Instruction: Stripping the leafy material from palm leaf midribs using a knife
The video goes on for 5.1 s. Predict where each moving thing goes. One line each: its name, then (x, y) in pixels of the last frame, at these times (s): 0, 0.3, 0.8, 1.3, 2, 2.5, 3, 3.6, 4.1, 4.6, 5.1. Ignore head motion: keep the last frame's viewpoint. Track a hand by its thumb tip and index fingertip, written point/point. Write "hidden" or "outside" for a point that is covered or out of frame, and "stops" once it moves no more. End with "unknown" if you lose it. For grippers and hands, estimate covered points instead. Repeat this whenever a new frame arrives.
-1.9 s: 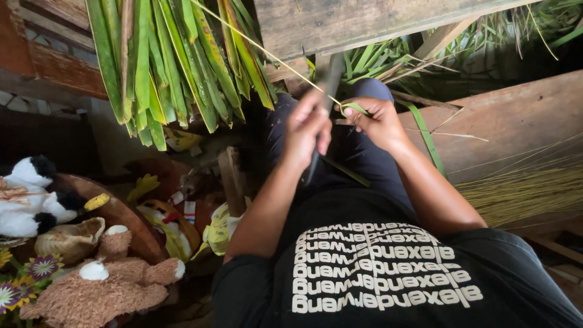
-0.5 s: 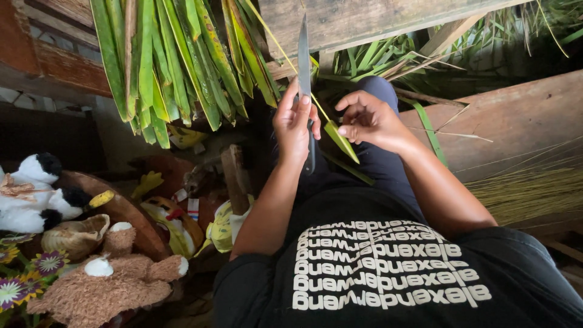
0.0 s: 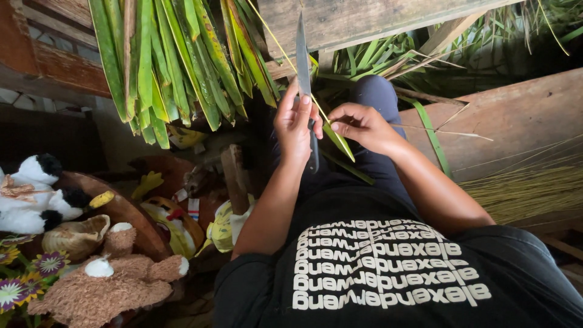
black-handled knife: (306, 93) (316, 103) (336, 111) (318, 104) (336, 112) (296, 90) (331, 106) (319, 106) (336, 111) (315, 102) (315, 103)
thin palm midrib with green leaf tip: (273, 38) (283, 55) (276, 43) (271, 49) (272, 51) (267, 60) (286, 49) (313, 83) (308, 79) (330, 95) (345, 101)
left hand: (305, 99)/(295, 76) (316, 105)/(310, 80) (332, 114)/(331, 90) (317, 105)/(314, 81) (335, 115)/(334, 94) (295, 94)/(291, 77) (331, 109)/(324, 87) (318, 102)/(313, 83) (334, 111)/(331, 90) (311, 103)/(306, 84) (315, 102)/(308, 82)
right hand: (332, 128)/(328, 122) (341, 120)/(340, 112) (345, 112)/(344, 107) (347, 112)/(344, 106) (347, 114)/(344, 109) (353, 118)/(349, 112) (338, 100)/(336, 99) (344, 104)/(341, 103) stops

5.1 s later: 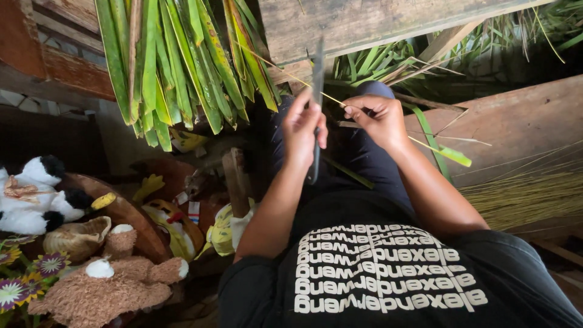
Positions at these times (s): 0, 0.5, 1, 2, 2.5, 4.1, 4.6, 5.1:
black-handled knife: (316, 108) (323, 113) (326, 113) (339, 120) (315, 105) (288, 96) (355, 121) (355, 124)
thin palm midrib with green leaf tip: (346, 107) (345, 106) (350, 107) (377, 120) (383, 123) (399, 107) (401, 86) (404, 63)
left hand: (316, 107)/(310, 87) (321, 110)/(316, 90) (327, 114)/(321, 93) (341, 122)/(333, 95) (316, 108)/(306, 83) (287, 97)/(276, 77) (354, 126)/(357, 96) (354, 125)/(358, 101)
right hand: (347, 109)/(343, 107) (346, 110)/(342, 107) (343, 110)/(342, 104) (349, 103)/(347, 103) (349, 103)/(346, 105) (357, 77)/(353, 79) unknown

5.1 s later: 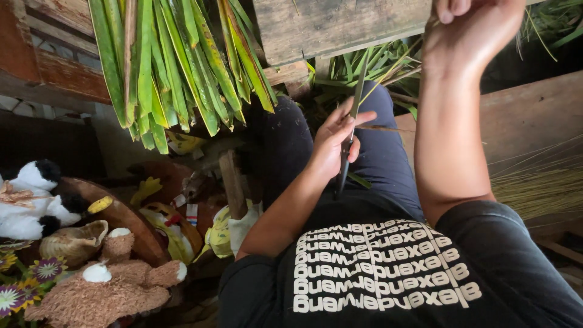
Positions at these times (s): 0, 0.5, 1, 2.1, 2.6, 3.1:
black-handled knife: (353, 121) (334, 104) (342, 109) (327, 110) stops
thin palm midrib with green leaf tip: (401, 59) (378, 83) (363, 136) (418, 102) (407, 107) (399, 113)
left hand: (351, 123)/(355, 99) (334, 107)/(337, 99) (342, 114)/(341, 101) (328, 115)/(330, 103) (330, 112)/(334, 96) (329, 107)/(332, 92)
right hand: outside outside (386, 49)/(380, 27) (373, 58)/(366, 52) (352, 76)/(349, 77) (350, 77)/(346, 76)

